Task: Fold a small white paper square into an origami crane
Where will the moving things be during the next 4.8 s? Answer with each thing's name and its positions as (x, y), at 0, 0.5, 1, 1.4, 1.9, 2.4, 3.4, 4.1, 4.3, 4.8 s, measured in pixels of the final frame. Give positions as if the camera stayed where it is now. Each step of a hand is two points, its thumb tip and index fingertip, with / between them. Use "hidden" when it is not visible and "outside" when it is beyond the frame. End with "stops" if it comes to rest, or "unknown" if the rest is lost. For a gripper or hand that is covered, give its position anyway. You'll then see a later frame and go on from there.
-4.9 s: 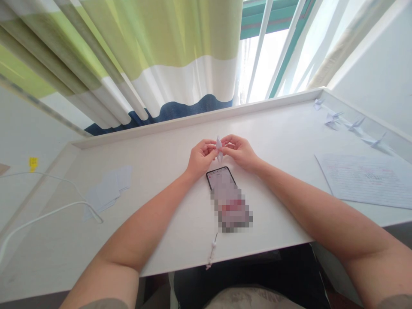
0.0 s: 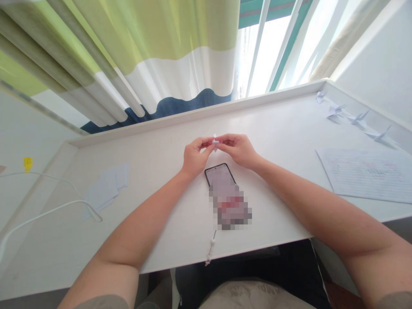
left hand: (217, 144)/(215, 140) (215, 146)/(215, 147) (217, 143)/(215, 144) (217, 141)/(209, 141) (218, 141)/(215, 139) (217, 140)/(212, 136) (219, 142)/(212, 142) (220, 143)/(212, 143) (222, 144)/(208, 146) (221, 142)/(208, 148)
right hand: (214, 145)/(214, 143) (212, 145)/(214, 148) (215, 143)/(219, 143) (216, 142)/(218, 139) (216, 141)/(216, 141) (216, 141)/(216, 142) (214, 143)/(221, 138) (216, 142)/(219, 136) (218, 140)/(220, 136) (218, 144)/(216, 147)

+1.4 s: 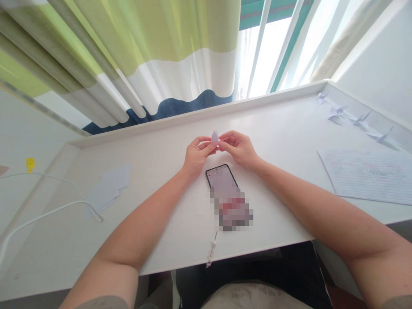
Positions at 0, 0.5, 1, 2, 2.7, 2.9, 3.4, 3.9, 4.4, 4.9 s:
right hand: (217, 143)/(219, 140) (217, 142)/(217, 142) (217, 142)/(217, 142) (216, 144)/(222, 139) (217, 143)/(220, 137) (219, 141)/(221, 137) (219, 145)/(217, 148) (217, 147)/(213, 147) (218, 144)/(215, 144) (218, 147)/(213, 150)

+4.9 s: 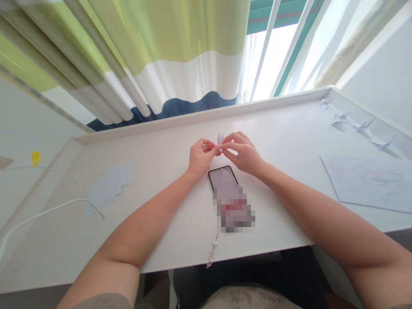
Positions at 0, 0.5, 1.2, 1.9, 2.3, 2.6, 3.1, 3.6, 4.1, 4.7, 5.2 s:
left hand: (225, 145)/(213, 147) (219, 140)/(211, 141) (221, 143)/(215, 146) (223, 142)/(222, 147) (225, 144)/(224, 149) (226, 144)/(224, 149) (225, 145)/(225, 149) (222, 141)/(221, 146) (224, 141)/(224, 146) (227, 146)/(226, 146) (226, 146)/(226, 150)
right hand: (221, 149)/(217, 151) (225, 149)/(215, 148) (217, 145)/(223, 150) (224, 143)/(223, 134) (226, 141)/(221, 137) (226, 142)/(223, 141) (226, 140)/(224, 145) (221, 144)/(219, 144) (226, 145)/(220, 148) (222, 145)/(225, 145) (222, 142)/(225, 144)

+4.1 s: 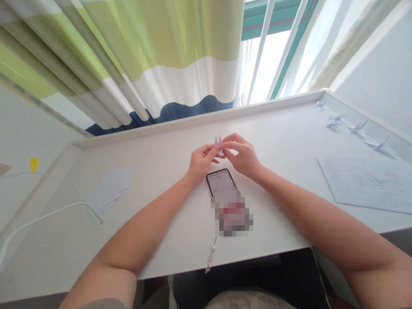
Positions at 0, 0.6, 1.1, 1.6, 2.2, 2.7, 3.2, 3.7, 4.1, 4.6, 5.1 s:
partly folded white paper crane: (219, 145) (220, 145) (222, 147) (220, 146) (220, 146) (218, 146) (219, 148) (220, 148) (222, 150) (223, 155) (224, 155)
right hand: (223, 148)/(217, 151) (219, 149)/(222, 149) (218, 145)/(222, 148) (219, 147)/(221, 147) (217, 152)/(224, 147) (219, 147)/(221, 149) (217, 148)/(220, 152) (219, 148)/(219, 149) (219, 148)/(225, 154) stops

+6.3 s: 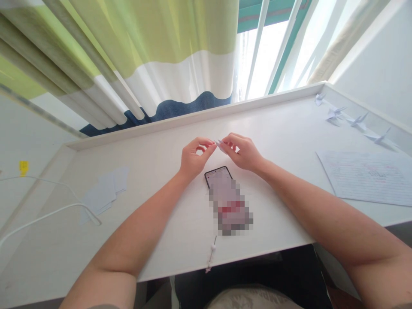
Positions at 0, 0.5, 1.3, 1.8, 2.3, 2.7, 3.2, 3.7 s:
left hand: (216, 145)/(213, 146) (217, 145)/(215, 146) (216, 145)/(215, 147) (217, 145)/(211, 143) (216, 145)/(210, 138) (215, 141)/(215, 143) stops

